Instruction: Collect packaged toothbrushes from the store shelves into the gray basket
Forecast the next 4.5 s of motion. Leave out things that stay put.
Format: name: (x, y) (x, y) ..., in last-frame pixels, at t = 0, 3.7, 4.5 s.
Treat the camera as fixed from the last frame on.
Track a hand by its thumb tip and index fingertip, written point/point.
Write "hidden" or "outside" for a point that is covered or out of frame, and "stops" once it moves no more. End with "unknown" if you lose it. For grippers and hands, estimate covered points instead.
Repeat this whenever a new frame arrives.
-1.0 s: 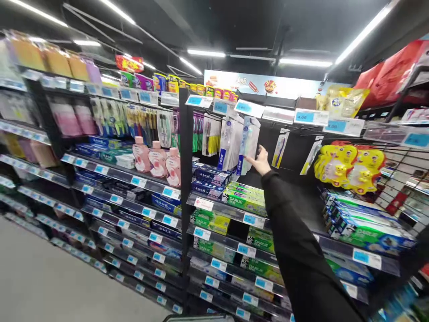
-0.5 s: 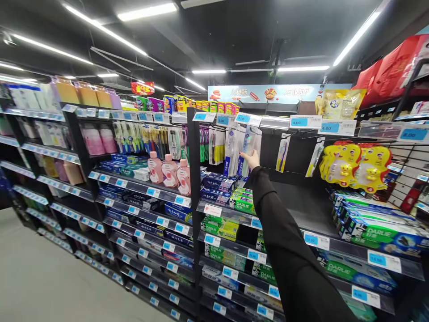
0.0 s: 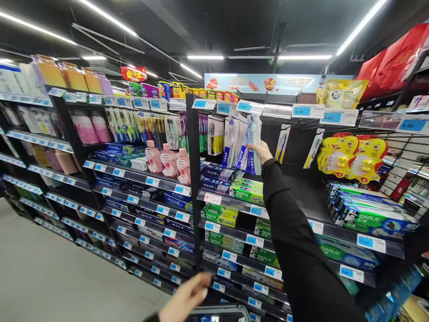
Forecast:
purple toothbrush pack: hidden (242, 187) (254, 255)
green and pink toothbrush packs: (253, 145) (233, 186) (226, 287)
left hand: (210, 291)/(214, 278) (249, 203)/(240, 187) (246, 298)/(239, 280)
right hand: (246, 145)/(250, 142) (238, 169)/(234, 169) (252, 288)/(252, 276)

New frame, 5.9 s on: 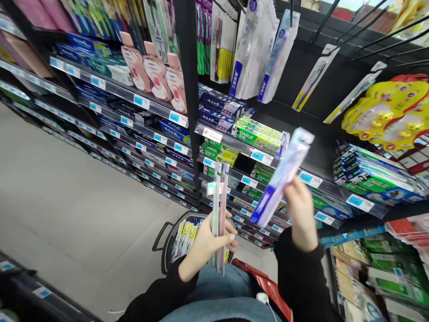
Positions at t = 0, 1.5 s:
lilac toothbrush pack: (282, 178) (310, 143)
left hand: (236, 236)/(229, 218) (235, 227)/(228, 208)
right hand: (281, 181)/(277, 180) (316, 140)/(311, 144)

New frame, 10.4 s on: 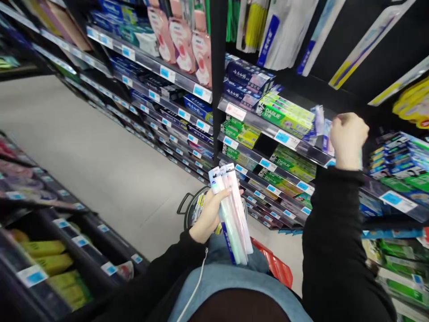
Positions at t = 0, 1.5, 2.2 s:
bunch of pastel toothbrush packs: (231, 214) (227, 213) (224, 206)
pink toothbrush pack: (240, 207) (235, 210) (338, 136)
left hand: (233, 190)/(233, 181) (230, 183)/(230, 178) (233, 179)/(228, 170)

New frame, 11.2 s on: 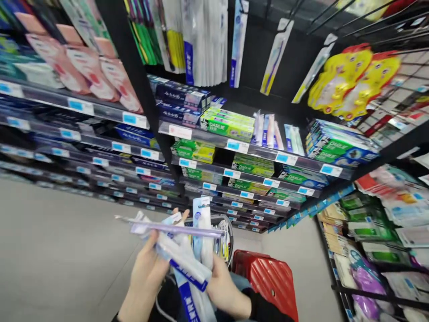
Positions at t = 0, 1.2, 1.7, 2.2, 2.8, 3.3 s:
bunch of white and purple toothbrush packs: (178, 250) (185, 257) (160, 283) (158, 280) (167, 273) (171, 256)
white and blue toothbrush pack: hidden (216, 214) (218, 118) (207, 118) stops
white and blue toothbrush pack: (202, 231) (244, 187) (230, 93) (236, 108) (225, 120) (215, 122)
left hand: (158, 225)/(172, 214) (184, 236)/(189, 227) (156, 257)/(159, 244) (152, 255)/(152, 241) (161, 248)/(163, 239) (161, 235)/(164, 233)
right hand: (184, 280)/(185, 255) (224, 213)/(227, 202) (223, 113)/(229, 108) (228, 103)/(234, 109) (226, 105)/(236, 107) (185, 251)/(184, 241)

